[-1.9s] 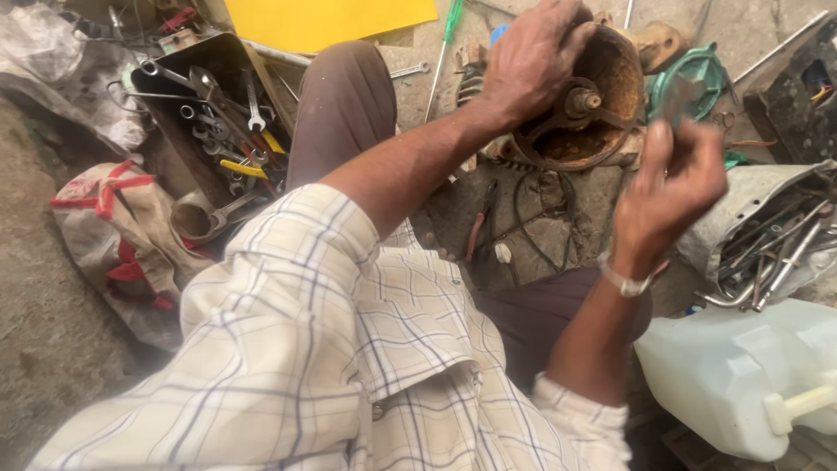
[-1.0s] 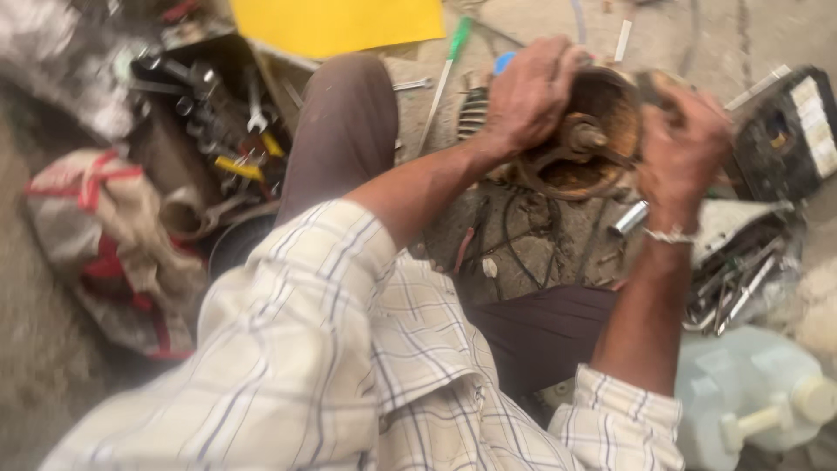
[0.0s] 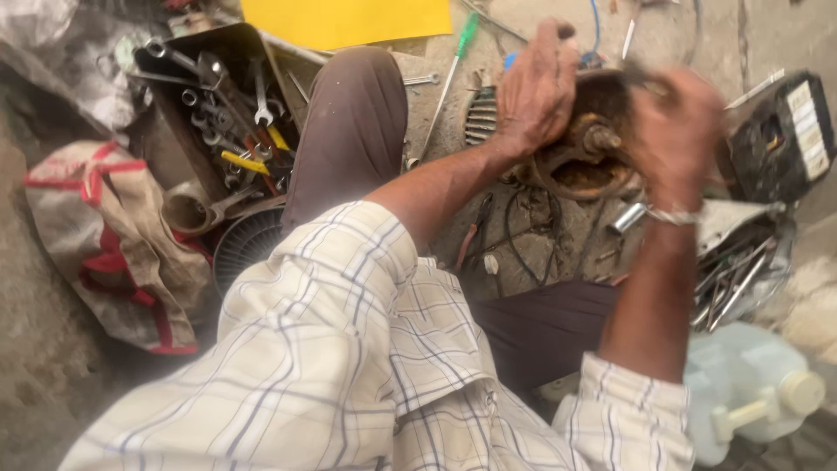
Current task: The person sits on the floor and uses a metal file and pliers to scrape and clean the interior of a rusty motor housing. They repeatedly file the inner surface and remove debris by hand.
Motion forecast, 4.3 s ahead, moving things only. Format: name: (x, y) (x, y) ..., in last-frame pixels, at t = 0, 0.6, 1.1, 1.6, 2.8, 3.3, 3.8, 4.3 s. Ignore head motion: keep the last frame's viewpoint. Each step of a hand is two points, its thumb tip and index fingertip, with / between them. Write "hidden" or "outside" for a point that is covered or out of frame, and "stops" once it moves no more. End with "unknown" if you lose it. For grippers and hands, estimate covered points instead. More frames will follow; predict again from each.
small flat metal scraper: (636, 76) (625, 81) (669, 105) (692, 106) (709, 118) (657, 134) (654, 150) (638, 127)
left hand: (570, 47)/(567, 36) (577, 50)/(572, 40) (576, 46)/(569, 38) (578, 43)/(568, 31) (589, 50)/(581, 45) (587, 53)/(578, 42) (582, 55)/(574, 50) (579, 54)/(569, 52)
right hand: (633, 79)/(644, 79) (643, 105)/(650, 96) (664, 134)/(676, 121) (678, 123)/(692, 96) (712, 131)/(715, 127) (654, 154)/(670, 128) (658, 157)/(662, 137) (646, 107)/(645, 88)

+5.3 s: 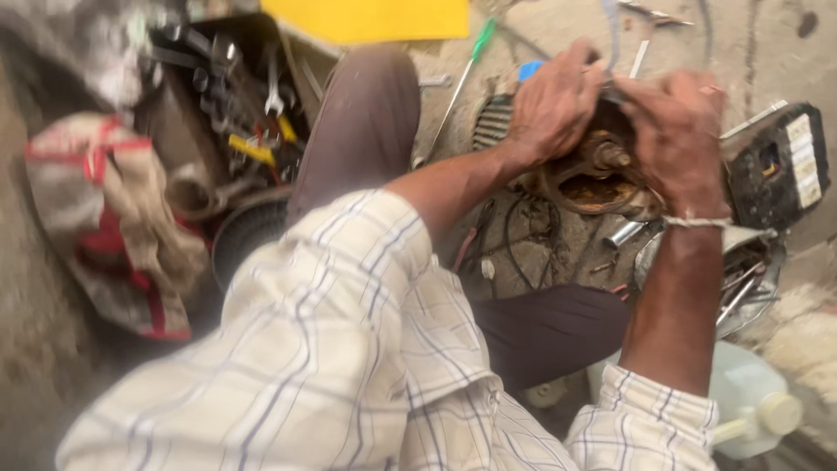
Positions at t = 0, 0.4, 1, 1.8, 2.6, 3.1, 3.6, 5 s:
small flat metal scraper: (612, 89) (655, 163) (645, 119) hidden hidden hidden (503, 415) hidden
smartphone in clear case: hidden hidden hidden hidden (454, 412) (531, 381) (457, 411) (412, 347)
rusty motor housing: (599, 152) (598, 151) (594, 144) (597, 147) (587, 154) hidden hidden (573, 159)
left hand: (600, 65)/(590, 58) (595, 62)/(585, 54) (585, 60)/(578, 57) (608, 77)/(594, 69) (583, 84)/(571, 78) unknown
right hand: (645, 111)/(637, 101) (664, 159)/(663, 137) (649, 134)/(647, 117) (701, 128)/(654, 149) (535, 323)/(437, 324) (570, 327)/(549, 310) (555, 443)/(526, 420) (579, 231)/(606, 215)

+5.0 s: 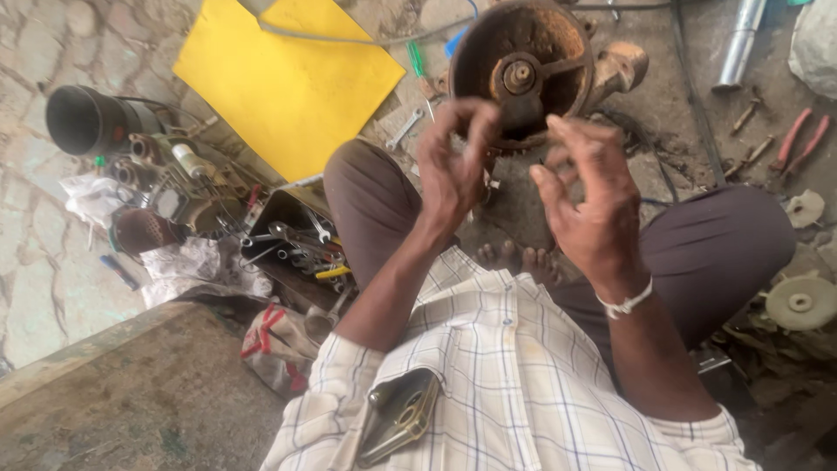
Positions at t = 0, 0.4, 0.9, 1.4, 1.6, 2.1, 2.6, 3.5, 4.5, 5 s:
small flat metal scraper: hidden (518, 163) (587, 68) (593, 53) (584, 72) (555, 45) (574, 74) (524, 35) (594, 69) (566, 88)
rusty motor housing: (522, 75) (522, 75) (510, 91) (513, 88) (503, 94) (500, 92) (501, 92) (502, 99) (513, 89) (508, 86)
left hand: (489, 116)/(487, 116) (512, 162)/(514, 165) (472, 58)/(453, 34) (465, 69)/(454, 43) (463, 69)/(452, 43) stops
right hand: (532, 174)/(542, 138) (526, 193)/(529, 160) (589, 78)/(603, 55) (590, 71)/(608, 58) (577, 75)/(595, 55) (563, 64)/(582, 63) (567, 71)/(589, 62) (535, 44)/(553, 48) (579, 71)/(590, 66) (558, 92)/(576, 77)

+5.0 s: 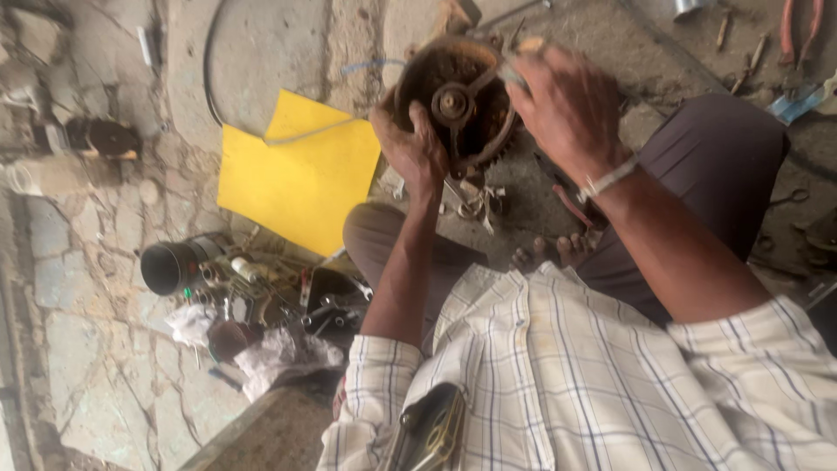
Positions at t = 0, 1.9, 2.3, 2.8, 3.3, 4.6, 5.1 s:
small flat metal scraper: (513, 75) (492, 48) (505, 76) (493, 118) (481, 157) (441, 139) (484, 165)
rusty motor housing: (455, 101) (458, 112) (457, 109) (452, 117) (463, 112) (496, 96) (485, 108)
left hand: (411, 105)/(394, 93) (417, 107)/(401, 97) (416, 108)/(402, 92) (408, 106)/(394, 97) (430, 169)/(398, 147) (439, 163)/(415, 131) (435, 158)/(411, 129)
right hand: (508, 82)/(517, 61) (507, 61)/(511, 43) (516, 89)/(514, 67) (532, 71)/(538, 54) (494, 172)/(489, 151) (453, 150)/(448, 136) (477, 167)/(473, 147)

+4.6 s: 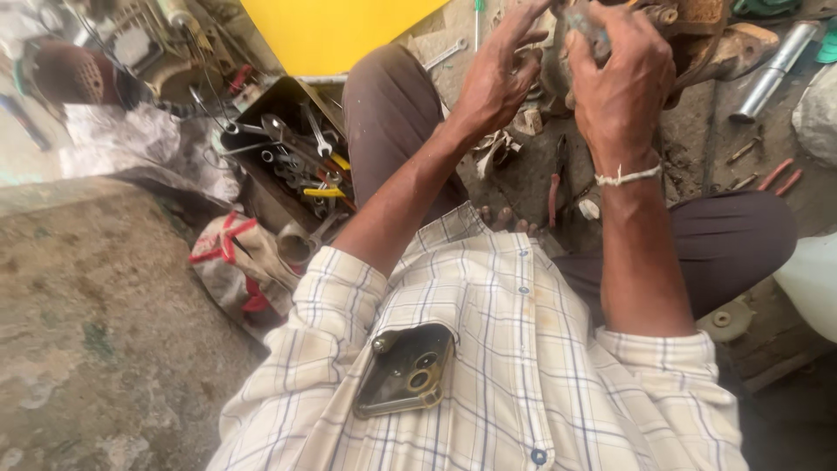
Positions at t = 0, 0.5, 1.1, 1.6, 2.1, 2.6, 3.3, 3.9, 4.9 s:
small flat metal scraper: (585, 29) (588, 95) (590, 81) (588, 74) (650, 121) (677, 147) (704, 128) (670, 95) (699, 90)
rusty motor housing: (667, 33) (648, 36) (641, 50) (638, 58) (642, 45) (656, 37) (658, 14) (646, 14) (654, 44)
left hand: (533, 53)/outside (541, 44)/outside (543, 50)/outside (539, 53)/outside (571, 50)/outside (582, 92)/(527, 3) outside (594, 64)/outside (527, 83)/(525, 88)
right hand: (582, 52)/(596, 32) (580, 90)/(595, 67) (580, 82)/(598, 60) (577, 81)/(592, 59) (641, 147)/(665, 125) (659, 143)/(683, 125) (704, 129)/(719, 131) (662, 93)/(667, 90) (693, 104)/(706, 106)

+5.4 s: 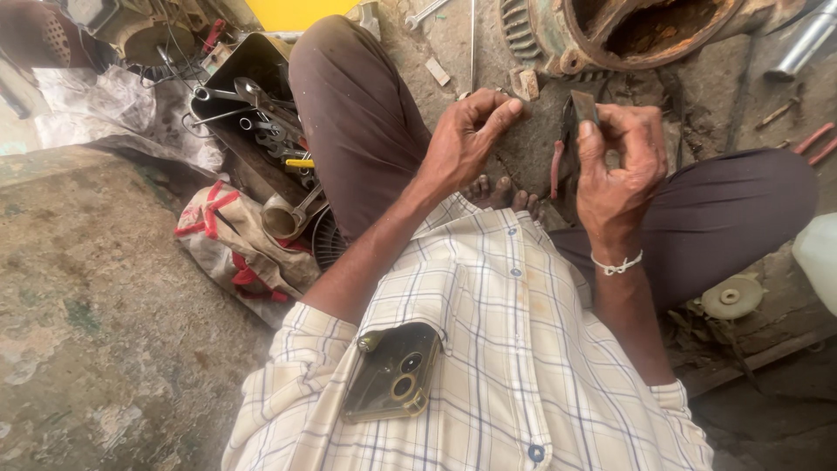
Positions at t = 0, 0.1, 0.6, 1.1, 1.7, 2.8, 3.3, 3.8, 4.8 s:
small flat metal scraper: (585, 110) (593, 94) hidden hidden outside outside outside outside outside
rusty motor housing: (641, 26) (641, 26) outside outside outside outside outside outside outside
left hand: (514, 113)/(516, 124) (521, 106)/(529, 98) (591, 52)/outside (596, 53)/outside (602, 57)/outside (597, 58)/outside (597, 57)/outside (597, 61)/outside (597, 62)/outside
right hand: (585, 124)/(595, 120) (590, 107)/(606, 110) outside outside outside outside outside outside outside

